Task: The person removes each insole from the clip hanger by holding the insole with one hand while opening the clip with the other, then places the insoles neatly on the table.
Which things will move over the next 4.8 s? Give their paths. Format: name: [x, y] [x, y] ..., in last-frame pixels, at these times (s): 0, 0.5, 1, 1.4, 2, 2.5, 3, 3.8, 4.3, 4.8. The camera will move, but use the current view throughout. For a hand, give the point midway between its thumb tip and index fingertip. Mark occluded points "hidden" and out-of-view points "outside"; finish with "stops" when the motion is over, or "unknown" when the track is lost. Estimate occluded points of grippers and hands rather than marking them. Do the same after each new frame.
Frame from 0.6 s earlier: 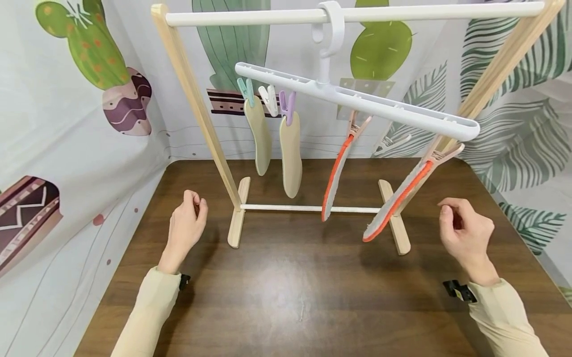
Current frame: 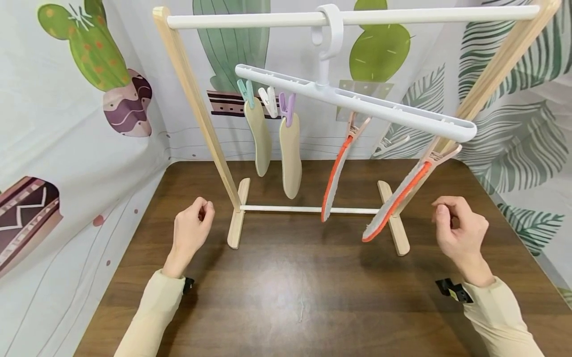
red-edged patterned insole: [396, 203] [396, 203] [396, 203] [396, 203] [396, 203] [396, 203] [396, 203] [396, 203] [396, 203] [379, 219]
left hand: [208, 209] [214, 208] [224, 209] [239, 216] [263, 227] [277, 235] [299, 247] [340, 239] [373, 225] [383, 225]
right hand: [446, 204] [445, 200] [442, 197] [436, 192] [438, 174] [437, 158] [438, 145] [443, 154] [428, 165] unknown

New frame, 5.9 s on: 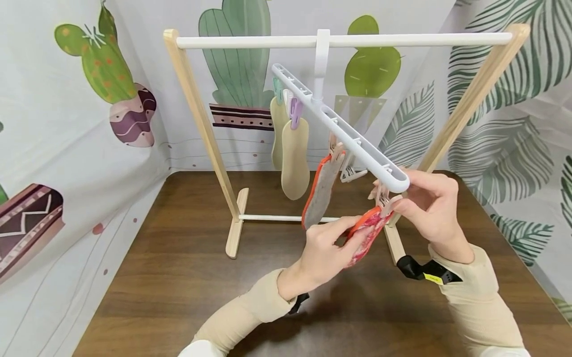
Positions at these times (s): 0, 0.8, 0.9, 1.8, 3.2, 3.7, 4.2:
red-edged patterned insole: [366, 234] [361, 242] [360, 242] [359, 245] [348, 257] [338, 256] [324, 263]
left hand: [371, 229] [370, 228] [369, 228] [366, 233] [359, 244] [348, 243] [338, 242]
right hand: [389, 190] [389, 190] [389, 190] [387, 189] [401, 184] [405, 179] [414, 170]

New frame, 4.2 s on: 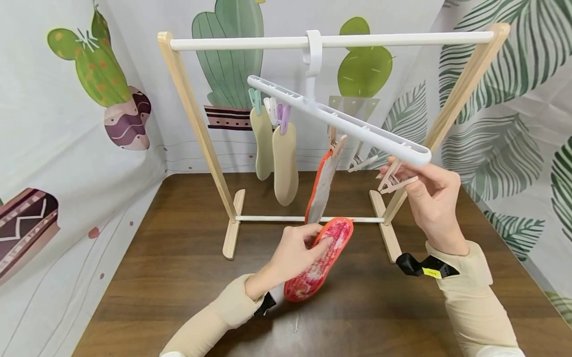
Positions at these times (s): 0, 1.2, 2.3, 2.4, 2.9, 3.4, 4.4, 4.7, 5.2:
red-edged patterned insole: [319, 261] [284, 278] [263, 300] [263, 300] [264, 301] [263, 302] [264, 308] stops
left hand: [334, 240] [291, 234] [265, 254] [263, 253] [261, 255] [261, 257] [272, 245] [290, 232] [310, 210]
right hand: [405, 168] [410, 170] [420, 168] [421, 167] [425, 165] [426, 165] [426, 165] stops

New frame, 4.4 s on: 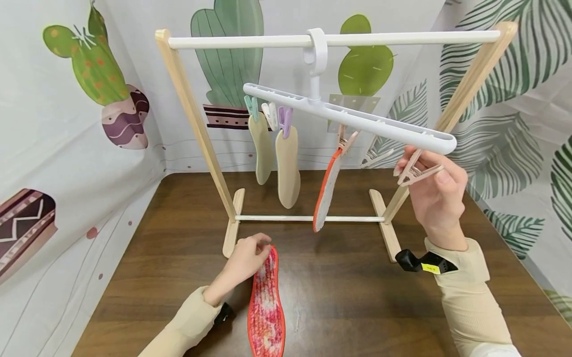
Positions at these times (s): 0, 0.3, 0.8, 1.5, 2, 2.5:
left hand: [272, 245] [291, 231] [311, 210] [332, 187] [327, 187] [326, 188]

